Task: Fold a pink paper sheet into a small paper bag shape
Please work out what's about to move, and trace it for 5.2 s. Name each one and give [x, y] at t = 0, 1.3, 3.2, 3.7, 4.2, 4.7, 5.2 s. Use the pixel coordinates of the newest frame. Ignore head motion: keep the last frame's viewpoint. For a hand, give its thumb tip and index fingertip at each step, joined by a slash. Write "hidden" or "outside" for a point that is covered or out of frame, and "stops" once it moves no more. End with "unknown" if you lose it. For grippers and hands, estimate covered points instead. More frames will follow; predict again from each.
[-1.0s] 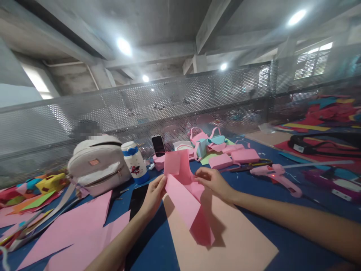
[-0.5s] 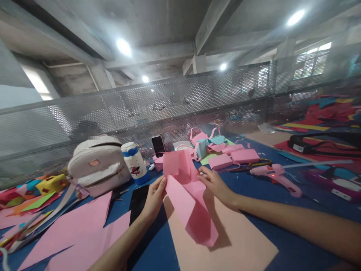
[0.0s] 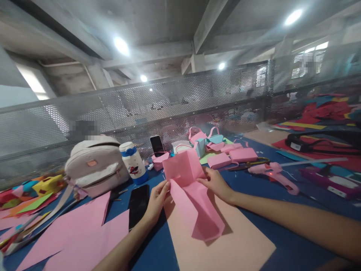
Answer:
folded pink paper sheet: [193, 193] [189, 195] [181, 205] [185, 210] [164, 203] [186, 184] [186, 181]
right hand: [197, 179]/[200, 177] [199, 184]/[197, 184] [203, 177]/[193, 174] [212, 237]/[200, 229] [198, 200]/[203, 211] [200, 201]/[190, 199] [202, 203]/[192, 201]

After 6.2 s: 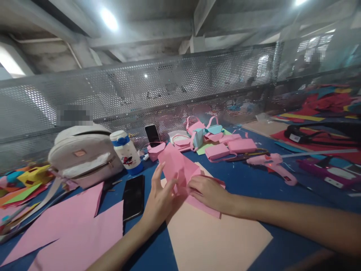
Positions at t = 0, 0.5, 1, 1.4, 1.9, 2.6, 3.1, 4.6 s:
folded pink paper sheet: [183, 176] [182, 175] [181, 173] [181, 170] [182, 171] [184, 171] [190, 170] [190, 179]
left hand: [172, 188]/[178, 184] [182, 194]/[182, 187] [170, 191]/[180, 181] [173, 191]/[181, 183] [174, 192]/[180, 184] [175, 194]/[185, 188] [179, 204]/[187, 198] [179, 195]/[174, 198]
right hand: [190, 191]/[190, 194] [191, 192]/[192, 194] [191, 194]/[184, 196] [190, 193]/[186, 199] [190, 195]/[184, 202] [190, 206]/[190, 206] [193, 202]/[195, 203] [187, 206]/[189, 211]

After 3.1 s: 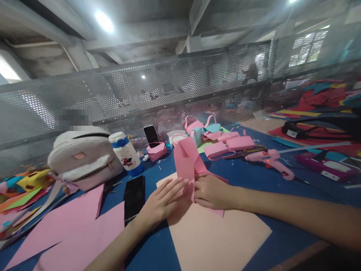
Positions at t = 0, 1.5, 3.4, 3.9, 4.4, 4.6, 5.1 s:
folded pink paper sheet: [189, 169] [189, 177] [179, 172] [186, 167] [186, 163] [181, 167] [180, 165]
left hand: [179, 202]/[187, 196] [179, 193]/[174, 196] unknown
right hand: [192, 200]/[195, 201] [187, 204]/[189, 208] [191, 198]/[193, 200] [196, 185]/[198, 191] [197, 185]/[195, 189] [198, 192]/[194, 194] [195, 186]/[194, 185]

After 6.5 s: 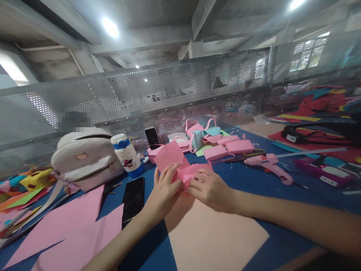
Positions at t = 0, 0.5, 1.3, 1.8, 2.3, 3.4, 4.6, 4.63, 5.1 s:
folded pink paper sheet: [180, 166] [181, 166] [178, 164] [179, 167] [186, 168] [203, 174] [197, 167] [195, 167] [189, 165]
left hand: [178, 186]/[181, 191] [178, 184]/[182, 189] [179, 184]/[185, 178] [177, 183]/[176, 180] [179, 186]/[176, 185] [192, 197]/[193, 206] [185, 191]/[184, 207] [184, 190]/[185, 206] [186, 191]/[188, 199]
right hand: [195, 189]/[192, 190] [192, 185]/[187, 187] [188, 185]/[191, 187] [191, 180]/[193, 181] [187, 193]/[182, 185] [187, 192]/[188, 192] [187, 194]/[186, 193] [186, 194]/[186, 195] [187, 196]/[182, 192]

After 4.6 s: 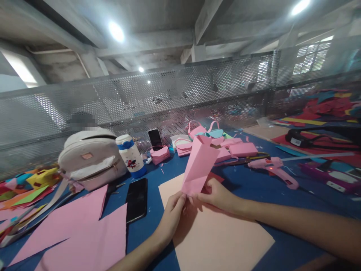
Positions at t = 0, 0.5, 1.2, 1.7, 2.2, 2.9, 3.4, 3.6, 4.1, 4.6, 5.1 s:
folded pink paper sheet: [199, 169] [193, 167] [182, 169] [182, 169] [180, 169] [184, 169] stops
left hand: [189, 192]/[189, 208] [190, 192]/[192, 200] [187, 194]/[192, 184] [193, 198]/[194, 180] [196, 199]/[196, 179] [194, 198]/[198, 183] [194, 199]/[197, 184] [194, 199]/[197, 184] [195, 199]/[197, 180] [189, 192]/[193, 174] [186, 187]/[192, 187]
right hand: [191, 195]/[190, 196] [191, 197]/[186, 193] [192, 195]/[191, 196] [193, 196]/[197, 196] [194, 197]/[199, 195] [195, 196]/[198, 196] [194, 196]/[198, 195] [194, 198]/[198, 195] [194, 196]/[198, 197] [199, 186]/[198, 187] [199, 185]/[198, 187]

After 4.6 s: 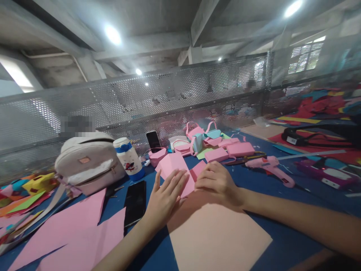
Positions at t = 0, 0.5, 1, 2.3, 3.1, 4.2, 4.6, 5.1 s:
folded pink paper sheet: [180, 172] [182, 170] [179, 169] [186, 172] [183, 174] [175, 205] [172, 212] [173, 216]
left hand: [187, 194]/[190, 176] [183, 189]/[189, 188] [184, 193]/[183, 199] [186, 197]/[181, 204] [175, 180]/[156, 156] [165, 193]/[174, 219] [169, 201]/[174, 217] [169, 197]/[190, 218]
right hand: [196, 187]/[195, 188] [196, 187]/[196, 188] [194, 188]/[193, 188] [197, 191]/[195, 195] [198, 189]/[195, 193] [203, 232]/[202, 229] [204, 233]/[199, 229] [204, 240]/[199, 233]

